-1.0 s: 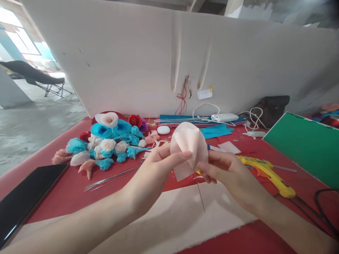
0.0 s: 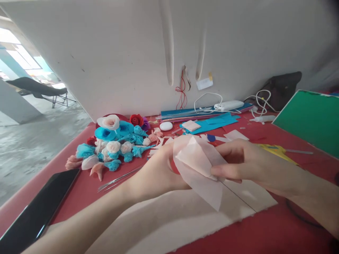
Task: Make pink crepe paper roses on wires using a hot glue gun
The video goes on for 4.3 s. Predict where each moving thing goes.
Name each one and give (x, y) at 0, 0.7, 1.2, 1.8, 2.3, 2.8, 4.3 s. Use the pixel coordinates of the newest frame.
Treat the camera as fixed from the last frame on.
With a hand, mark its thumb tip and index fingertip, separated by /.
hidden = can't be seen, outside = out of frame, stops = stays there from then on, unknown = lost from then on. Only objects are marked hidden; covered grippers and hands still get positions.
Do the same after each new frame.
pink crepe paper rose on a wire: (197, 164) (199, 164) (200, 168) (199, 176) (200, 173) (200, 171) (200, 163)
left hand: (206, 181)/(209, 158) (209, 180)/(209, 143) (204, 180)/(214, 156) (204, 184)/(216, 181) (200, 173)/(209, 180) (195, 164)/(204, 173) (201, 169)/(201, 182)
right hand: (206, 171)/(207, 177) (210, 177)/(215, 179) (209, 182)/(214, 181) (209, 185)/(216, 187) (211, 181)/(218, 193) (209, 179)/(213, 189) (213, 184)/(225, 194)

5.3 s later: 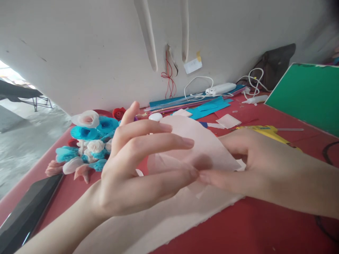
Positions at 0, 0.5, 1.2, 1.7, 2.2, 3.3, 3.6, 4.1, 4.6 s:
pink crepe paper rose on a wire: (185, 157) (185, 157) (183, 167) (182, 168) (182, 166) (183, 165) (183, 165) (183, 166) (179, 165)
left hand: (187, 162)/(192, 176) (182, 168)/(188, 176) (184, 179)/(180, 179) (186, 181)/(179, 179) (193, 180)/(189, 176) (189, 178)/(187, 177) (191, 177)/(188, 177) (189, 177)/(185, 181) (185, 172)/(190, 172)
right hand: (204, 182)/(216, 185) (197, 175)/(204, 185) (195, 177)/(206, 185) (200, 189)/(217, 192) (196, 183)/(217, 192) (197, 184)/(220, 193) (201, 191)/(213, 195) (194, 181)/(210, 186) (233, 120)/(227, 122)

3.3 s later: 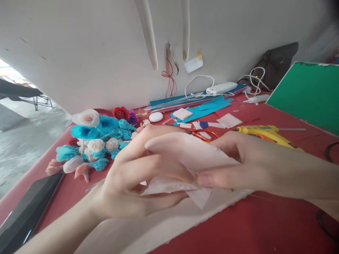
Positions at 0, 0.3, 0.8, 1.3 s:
left hand: (190, 179)/(188, 178) (192, 178)/(189, 178) (190, 177)/(186, 182) (186, 173)/(190, 173)
right hand: (197, 185)/(221, 194) (202, 192)/(214, 196) (195, 182)/(211, 187) (235, 120)/(228, 122)

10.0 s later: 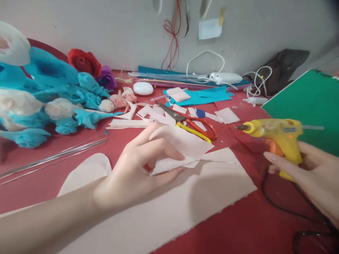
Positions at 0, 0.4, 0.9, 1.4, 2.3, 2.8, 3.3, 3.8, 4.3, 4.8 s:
pink crepe paper rose on a wire: (179, 151) (179, 152) (180, 153) (178, 153) (181, 160) (184, 166) (181, 160) (178, 153) (178, 151) (176, 148)
yellow hot glue gun: (278, 138) (259, 139) (268, 141) stops
left hand: (186, 165)/(180, 163) (184, 164)/(181, 164) (185, 166)/(181, 165) (185, 166)/(179, 164) (186, 171)/(183, 173) unknown
right hand: (261, 153)/(268, 152) (248, 149)/(266, 146) (203, 189)/(196, 173) (201, 190)/(197, 172) (200, 188)/(196, 172) (200, 190)/(198, 174) (203, 187)/(203, 166) (203, 187)/(199, 162) (205, 186)/(199, 161) (214, 179)/(209, 165)

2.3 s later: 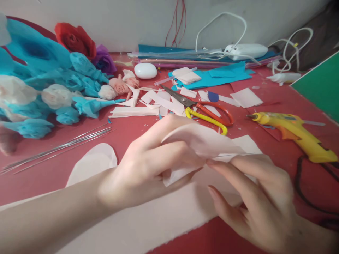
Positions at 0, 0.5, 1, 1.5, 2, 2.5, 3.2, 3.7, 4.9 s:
pink crepe paper rose on a wire: (193, 150) (196, 157) (192, 150) (188, 143) (189, 139) (187, 136) (204, 158) (202, 158) (197, 191)
right hand: (216, 182)/(212, 164) (216, 184)/(214, 167) (219, 181)/(221, 157) (219, 181)/(216, 153) (221, 179)/(215, 152) (235, 173)/(231, 157) (218, 183)/(220, 193) (220, 176)/(226, 195) unknown

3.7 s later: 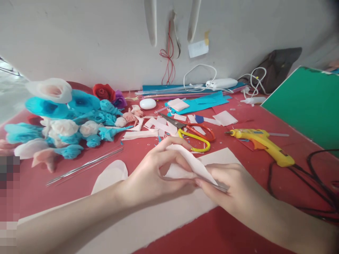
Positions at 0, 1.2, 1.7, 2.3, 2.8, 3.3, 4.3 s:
pink crepe paper rose on a wire: (187, 165) (177, 178) (193, 200) (175, 159) (178, 151) (186, 148) (177, 165)
left hand: (196, 181)/(193, 173) (194, 177)/(208, 161) (198, 190)/(216, 163) (199, 177)/(204, 169) (198, 176)/(205, 195) (197, 175)/(202, 184) (206, 187)/(206, 194)
right hand: (201, 177)/(206, 191) (228, 170)/(221, 168) (219, 187)/(202, 180) (229, 173)/(231, 155) (204, 186)/(197, 188) (205, 177)/(199, 197) (198, 190)/(199, 205)

